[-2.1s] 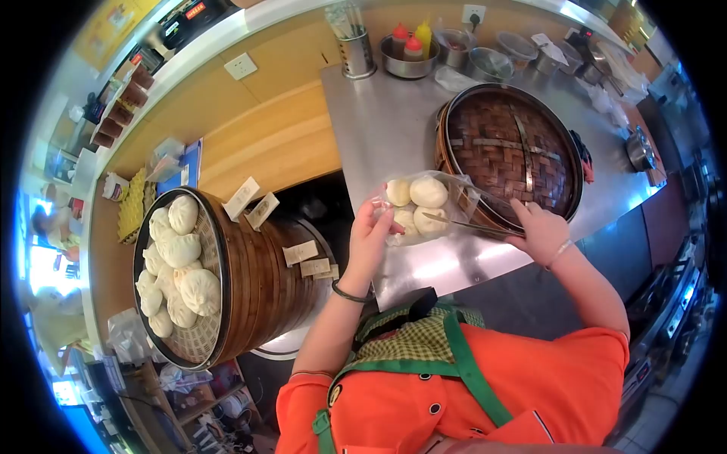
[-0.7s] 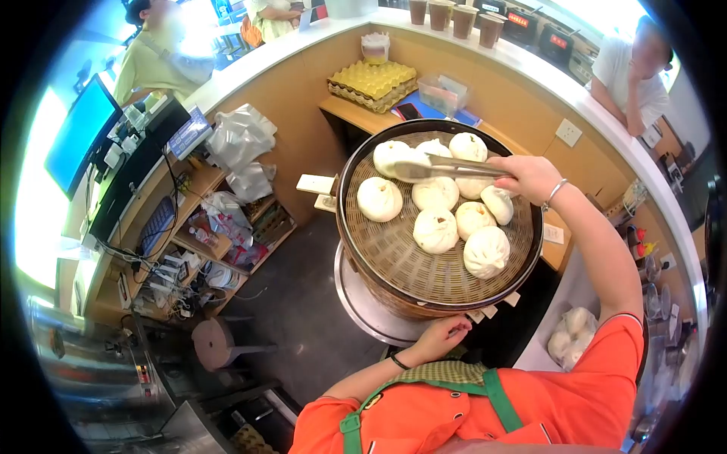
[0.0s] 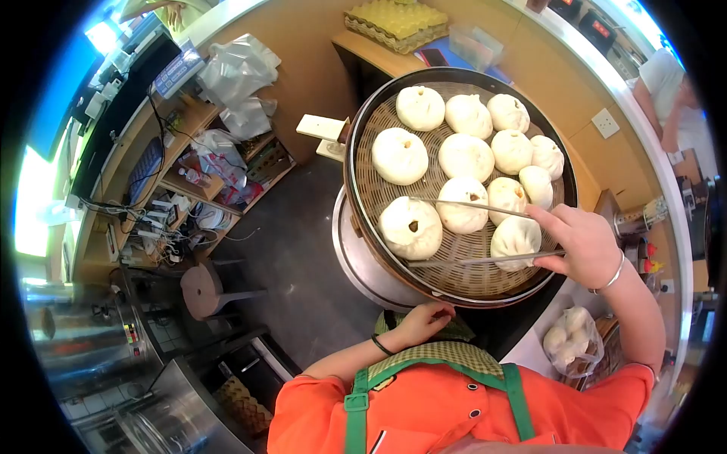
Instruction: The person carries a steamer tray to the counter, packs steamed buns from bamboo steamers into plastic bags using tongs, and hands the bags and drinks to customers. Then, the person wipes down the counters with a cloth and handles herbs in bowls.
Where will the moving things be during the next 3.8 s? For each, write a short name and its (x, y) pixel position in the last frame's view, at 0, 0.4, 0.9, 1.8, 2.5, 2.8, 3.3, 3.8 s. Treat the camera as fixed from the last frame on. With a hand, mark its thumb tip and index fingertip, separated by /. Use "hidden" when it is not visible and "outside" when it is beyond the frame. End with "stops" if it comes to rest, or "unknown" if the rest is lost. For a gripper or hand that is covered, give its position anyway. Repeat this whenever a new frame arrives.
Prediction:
metal tongs: (494, 235) (510, 205) (460, 169) (508, 148) (595, 405) (587, 370) (629, 388) (581, 330)
white steamed bun with filling spot: (400, 155) (400, 155) (400, 155) (446, 101) (598, 371) (582, 341) hidden hidden
left hand: (448, 318)/(452, 314) (437, 317)/(442, 310) (429, 316)/(433, 309) (455, 321)/(459, 314) (587, 347)/(593, 336) (591, 344)/(592, 343) (597, 389)/(596, 385) outside
right hand: (547, 266)/(540, 210) (554, 244)/(546, 182) (513, 198)/(509, 152) (563, 212)/(545, 200) (586, 430)/(580, 425) (579, 394)/(592, 385) (619, 405)/(624, 387) (568, 381)/(560, 354)

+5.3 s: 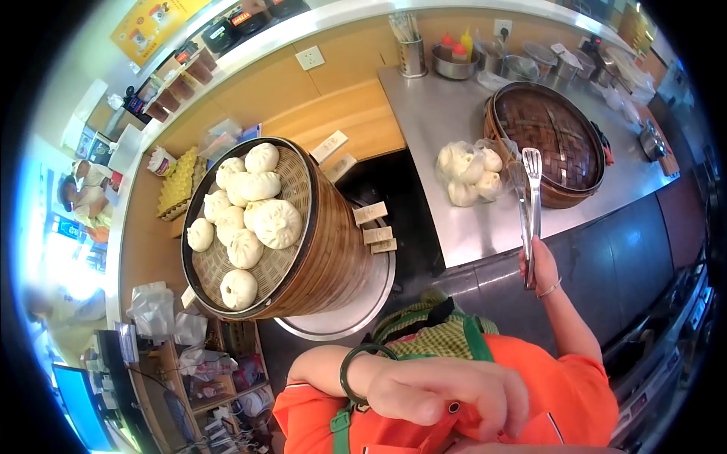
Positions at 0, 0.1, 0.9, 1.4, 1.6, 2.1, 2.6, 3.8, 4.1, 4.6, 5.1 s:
metal tongs: (529, 216) (530, 216) (220, 262) stops
small clear plastic bag: hidden hidden hidden hidden hidden (194, 324) (195, 340) (521, 281) (527, 210) (552, 190) (559, 81)
left hand: (422, 434)/(481, 439) (452, 426)/(464, 428) (211, 426)/(216, 429) (201, 350)/(204, 345) (201, 338)/(206, 335) (194, 329)/(196, 327) (201, 354)/(202, 352) (505, 284)/(507, 286) (486, 192)/(488, 200) (533, 179)/(532, 177) (453, 142)/(455, 144)
right hand: (536, 236)/(525, 249) (535, 238)/(526, 252) (247, 275)/(225, 248) (225, 267)/(196, 244) (225, 261)/(209, 234) (441, 345)/(448, 336) (248, 373)/(245, 365) (511, 302)/(522, 311) (565, 221)/(564, 228) (566, 185)/(563, 195) (535, 112)/(522, 98)

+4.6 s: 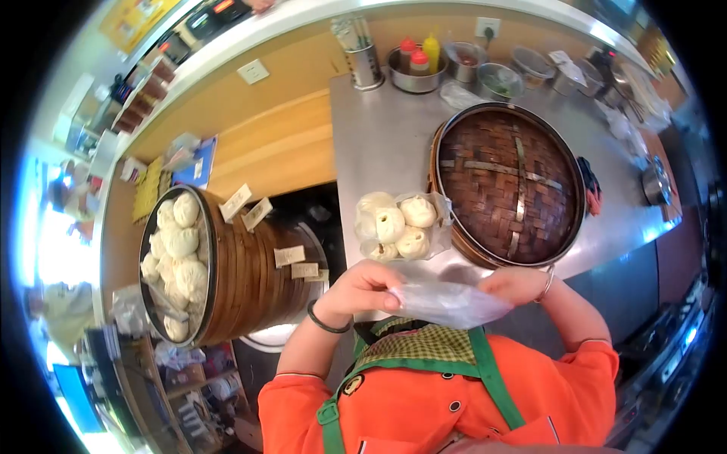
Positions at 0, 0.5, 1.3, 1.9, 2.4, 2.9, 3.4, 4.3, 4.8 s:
clear plastic bag of several buns: (399, 226) (399, 227) (396, 227) (391, 229) (385, 232) (391, 225) (393, 226) (407, 237) (410, 240)
small clear plastic bag: (449, 303) (512, 141) (403, 210) (376, 193) (364, 203) (366, 225) (372, 225) (378, 210) (370, 206)
left hand: (406, 304)/(411, 296) (346, 215)/(350, 217) (348, 219)/(351, 218) (329, 201)/(331, 197) (320, 206)/(321, 204) (317, 216)/(317, 213) (329, 215)/(330, 212) (339, 223)/(339, 223) (363, 219)/(359, 215)
right hand: (486, 286)/(480, 295) (455, 191)/(440, 166) (412, 234)/(407, 217) (372, 210)/(370, 203) (357, 226)/(355, 216) (361, 239)/(350, 228) (370, 241)/(357, 223) (363, 227)/(368, 217) (353, 232)/(354, 206)

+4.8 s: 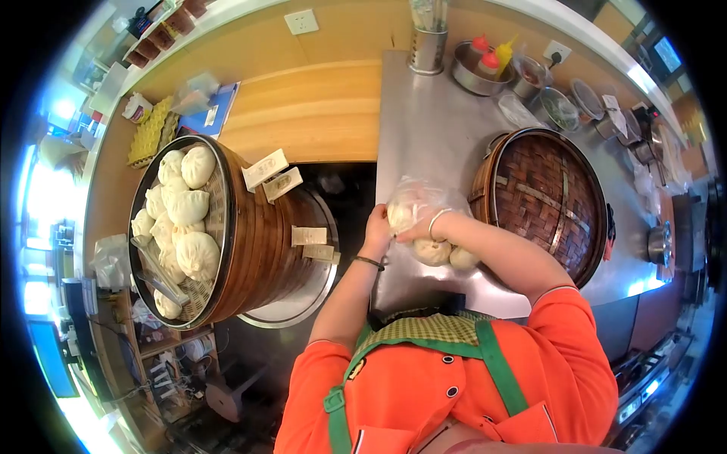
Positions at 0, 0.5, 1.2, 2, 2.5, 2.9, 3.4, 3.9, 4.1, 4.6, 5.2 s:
small clear plastic bag: (420, 207) (430, 205) (436, 207) (406, 211) (407, 203) (410, 199) (411, 212) (446, 217) (472, 217) (467, 192) (436, 138)
white steamed bun with filling spot: hidden hidden hidden hidden hidden hidden hidden (431, 215) (461, 213) (466, 189) (428, 132)
white flat-bottomed steamed bun: hidden hidden hidden hidden hidden hidden (408, 212) (461, 216) (501, 218) (509, 197) (454, 133)
left hand: (400, 213)/(394, 208) (380, 206)/(383, 197) (416, 219)/(415, 205) (370, 226)/(380, 225) (370, 220)/(377, 218) (378, 217)/(383, 206) (377, 188)/(382, 187) (375, 189)/(377, 184) (383, 202)/(375, 171) (408, 178)/(415, 181) (411, 107)/(412, 110)
right hand: (398, 231)/(401, 201) (402, 235)/(403, 205) (424, 233)/(424, 217) (389, 242)/(405, 195) (391, 234)/(399, 185) (398, 231)/(396, 207) (410, 216)/(419, 203) (469, 212)/(453, 201) (514, 215)/(485, 194) (526, 203)/(498, 175) (458, 132)/(444, 123)

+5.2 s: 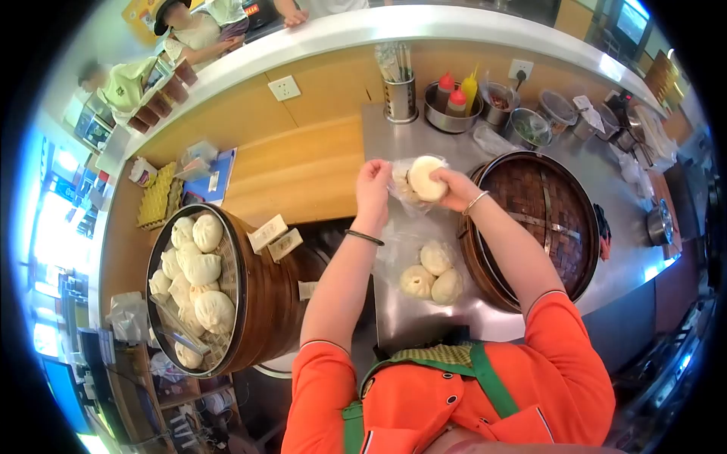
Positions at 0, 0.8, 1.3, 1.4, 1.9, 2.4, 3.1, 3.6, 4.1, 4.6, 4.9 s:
metal tongs: (179, 329) (179, 329) (179, 329) (179, 329) (179, 329) (174, 327) (167, 325) (161, 277) (165, 281) (151, 259) (291, 245)
clear plastic bag of several buns: (429, 272) (429, 272) (430, 272) (426, 272) (413, 260) (424, 264) (407, 308) (406, 298) (403, 302) (404, 301) (400, 282)
white pleated steamed bun: (160, 284) (160, 284) (160, 284) (160, 284) (160, 284) (160, 284) (160, 284) (160, 284) (162, 291) (136, 266) (229, 218)
left hand: (385, 163)/(387, 165) (397, 172)/(396, 156) (380, 254)/(376, 245) (379, 258)/(377, 256) (366, 236)/(368, 242) (368, 268)/(373, 267) (389, 305)/(389, 304) (380, 298)/(384, 296) (378, 298)/(383, 296) (369, 292)/(373, 292) (359, 280)/(366, 276)
right hand: (432, 176)/(419, 170) (469, 168)/(466, 164) (460, 299)/(457, 299) (458, 294)/(455, 296) (456, 237)/(454, 241) (458, 233)/(456, 217) (185, 327)/(167, 311) (172, 281)/(164, 258) (175, 273)/(156, 263) (159, 274)/(175, 273) (303, 289)/(310, 291)

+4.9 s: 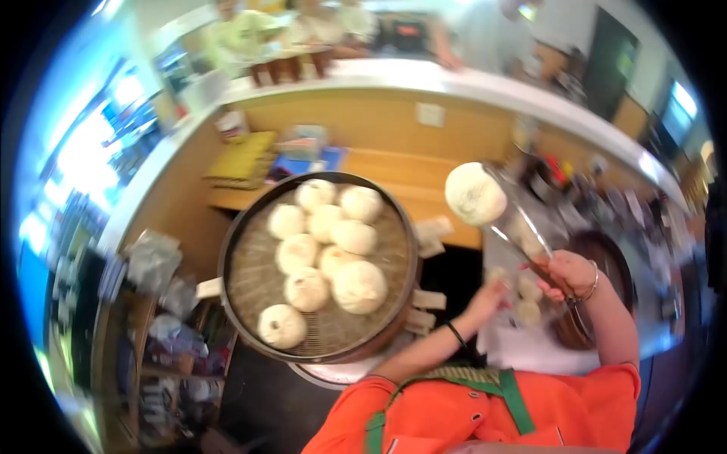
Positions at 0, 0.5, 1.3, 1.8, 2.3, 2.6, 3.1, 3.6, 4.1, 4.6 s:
metal tongs: (523, 233) (551, 307) (611, 318) (529, 314) (538, 320) stops
clear plastic bag of several buns: (525, 300) (549, 301) (562, 298) (576, 284) (574, 268) (577, 276) (552, 232) (519, 213) (508, 183) (524, 128)
white pleated steamed bun: (475, 193) (537, 292) hidden hidden hidden hidden hidden hidden hidden hidden
left hand: (508, 288)/(509, 287) (524, 282)/(528, 282) (559, 271)/(558, 274) (577, 236)/(575, 240) (563, 229)/(561, 223) (571, 222)/(568, 214) (543, 179)/(541, 176) (510, 166)/(508, 164) (507, 129)/(506, 129) (519, 127)/(516, 113)
right hand: (546, 261)/(524, 273) (568, 333)/(576, 322) (612, 355)/(611, 342) (537, 346)/(551, 321) (607, 276)/(617, 249) (616, 197)/(624, 165) (563, 233)/(571, 216) (546, 212)/(550, 206) (552, 209)/(547, 201) (560, 207)/(556, 200)

